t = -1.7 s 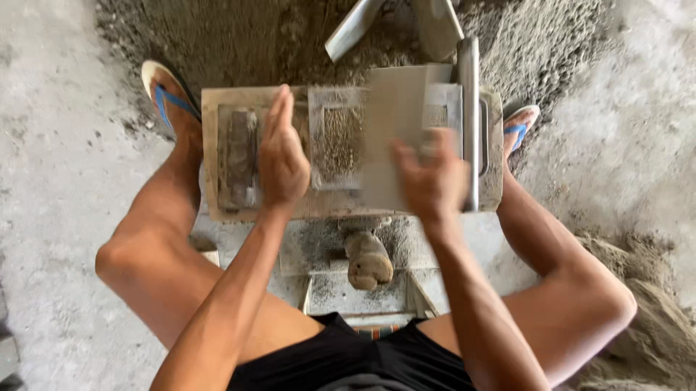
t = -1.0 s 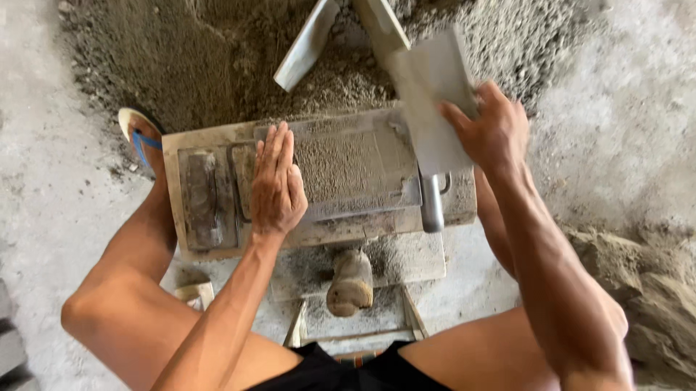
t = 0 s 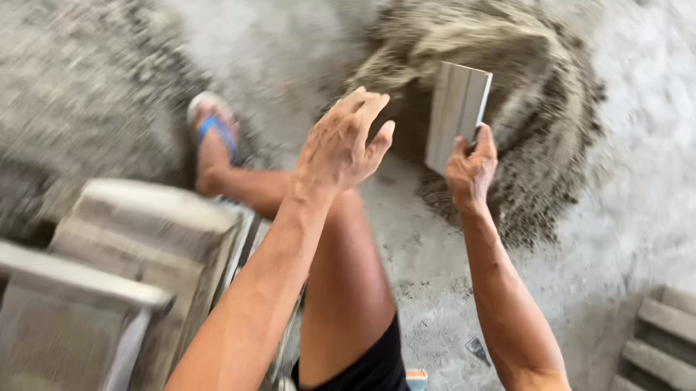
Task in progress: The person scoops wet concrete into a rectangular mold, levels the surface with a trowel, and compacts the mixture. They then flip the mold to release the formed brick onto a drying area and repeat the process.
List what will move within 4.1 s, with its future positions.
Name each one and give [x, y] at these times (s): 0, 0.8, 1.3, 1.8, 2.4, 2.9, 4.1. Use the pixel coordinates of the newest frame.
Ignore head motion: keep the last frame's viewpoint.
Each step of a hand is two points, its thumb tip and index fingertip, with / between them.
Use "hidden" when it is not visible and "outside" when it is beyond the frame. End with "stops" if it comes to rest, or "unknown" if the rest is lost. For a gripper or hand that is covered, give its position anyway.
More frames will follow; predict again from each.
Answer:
flat gray metal finishing scraper: [457, 114] [445, 100] [432, 30] [434, 3] [389, 86] [374, 36] [393, 58]
left hand: [386, 125]/[383, 102] [402, 95]/[390, 89] [388, 38]/[376, 37] [343, 18]/[341, 24] [330, 73]/[329, 78] [294, 65]/[295, 73] [315, 91]/[311, 88]
right hand: [469, 133]/[472, 125] [458, 132]/[450, 121] [442, 54]/[441, 58] [430, 1]/[421, 1] [407, 94]/[398, 94] [373, 45]/[366, 40] [405, 90]/[398, 80]

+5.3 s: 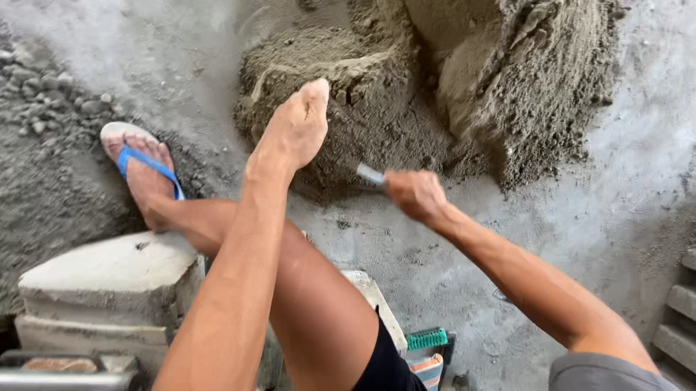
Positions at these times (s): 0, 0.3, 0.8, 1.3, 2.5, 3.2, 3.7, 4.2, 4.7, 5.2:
flat gray metal finishing scraper: [373, 175] [392, 172] hidden hidden hidden hidden hidden hidden hidden hidden
shiny steel pipe: [67, 381] [67, 381] [67, 381] [67, 381] [59, 369] outside outside outside outside outside
left hand: [317, 73]/[320, 71] [184, 137]/[212, 155] outside outside outside outside outside outside outside outside
right hand: [393, 189]/[397, 192] [344, 133]/[366, 114] outside outside [95, 373]/[104, 345] outside outside outside outside outside

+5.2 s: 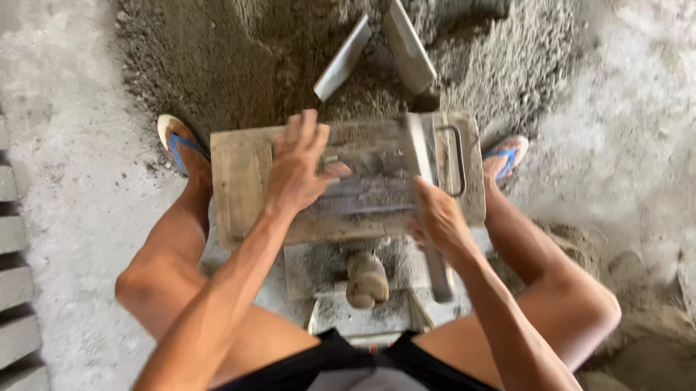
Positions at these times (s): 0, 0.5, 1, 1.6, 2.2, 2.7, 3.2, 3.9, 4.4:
rectangular steel brick mold with handles: [364, 165] [370, 162] [372, 209] [368, 183] [379, 260] [368, 258] stops
rectangular press lid with raised grip: [364, 165] [370, 163] [372, 211] [368, 186] [386, 302] [381, 312] [394, 300] [251, 193] [233, 178]
shiny steel pipe: [428, 206] [470, 159] [468, 167] stops
molded gray concrete brick: hidden hidden hidden hidden [382, 262] [381, 279] stops
left hand: [343, 172]/[318, 134] [284, 136]/[284, 154] [284, 188]/[287, 206] [320, 122]/[309, 131] [309, 249]/[310, 264] [310, 258]/[308, 266] [406, 329]/[399, 289] [268, 191]/[237, 189] [250, 167]/[217, 167]
right hand: [418, 175]/[407, 207] [469, 168]/[480, 160] [440, 149]/[435, 146] [460, 204]/[450, 205] [454, 245]/[450, 252] [449, 245]/[446, 244] [439, 321]/[435, 297] [307, 223]/[293, 214] [283, 123]/[270, 99]

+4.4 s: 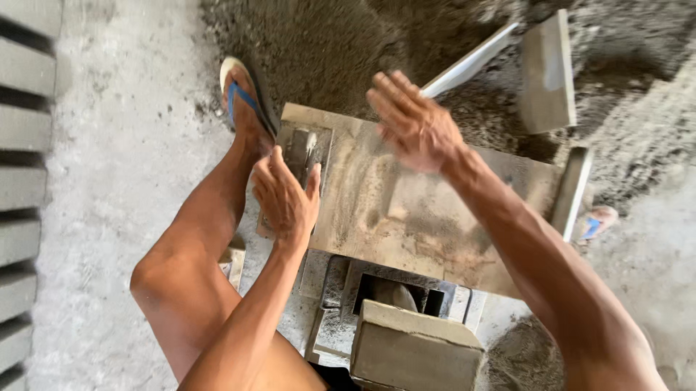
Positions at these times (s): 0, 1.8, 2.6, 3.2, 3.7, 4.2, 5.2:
molded gray concrete brick: [416, 350] hidden hidden outside outside outside hidden

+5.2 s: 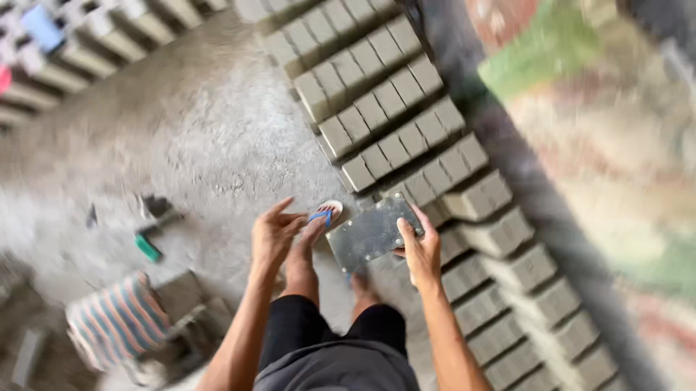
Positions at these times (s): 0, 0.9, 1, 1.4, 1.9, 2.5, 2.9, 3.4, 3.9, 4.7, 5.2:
rectangular steel brick mold with handles: hidden [151, 386] [151, 386] [151, 386] [151, 386] [151, 386] [151, 386] [151, 386] [151, 386] outside outside
black riveted base plate: [375, 232] outside outside outside outside outside outside outside stops
left hand: [310, 228]/[300, 205] outside outside outside outside outside outside outside [210, 346]/[220, 330] outside outside
right hand: [401, 224]/[412, 209] outside outside outside outside outside outside outside [137, 371]/[140, 372] outside outside

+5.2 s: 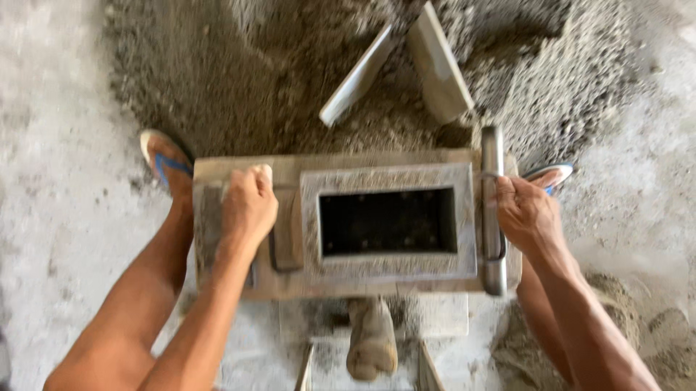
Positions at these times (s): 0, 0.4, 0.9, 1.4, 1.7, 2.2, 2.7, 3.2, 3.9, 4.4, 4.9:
narrow metal scooping blade: [357, 76] [375, 69] [387, 41] [316, 97] [323, 93] [316, 57] [351, 96] [381, 191] [290, 100] [304, 172] [346, 192]
wide metal scooping blade: [438, 65] [435, 70] [431, 52] [425, 82] [413, 90] [467, 61] [464, 94] [444, 263] [383, 134] [359, 170] [426, 192]
scoop of damp concrete mix: hidden [403, 108] [397, 85] [370, 111] [370, 112] [388, 112] [389, 183] [383, 227] stops
left hand: [272, 177]/[277, 191] [363, 77]/[359, 72] [366, 43]/[362, 53] [318, 108]/[315, 121] [325, 110]/[325, 112] [321, 116]/[318, 112] [333, 161]/[329, 161] [349, 213]/[360, 205] [293, 110]/[279, 94] [307, 224]/[295, 204] [362, 262]/[342, 237]
right hand: [499, 180]/[490, 182] [456, 75]/[458, 77] [453, 66]/[456, 73] [434, 94]/[429, 114] [419, 111]/[411, 125] [464, 125]/[449, 135] [492, 142]/[479, 168] [511, 288]/[483, 269] [403, 131]/[413, 135] [407, 179]/[393, 181] [467, 241]/[447, 207]

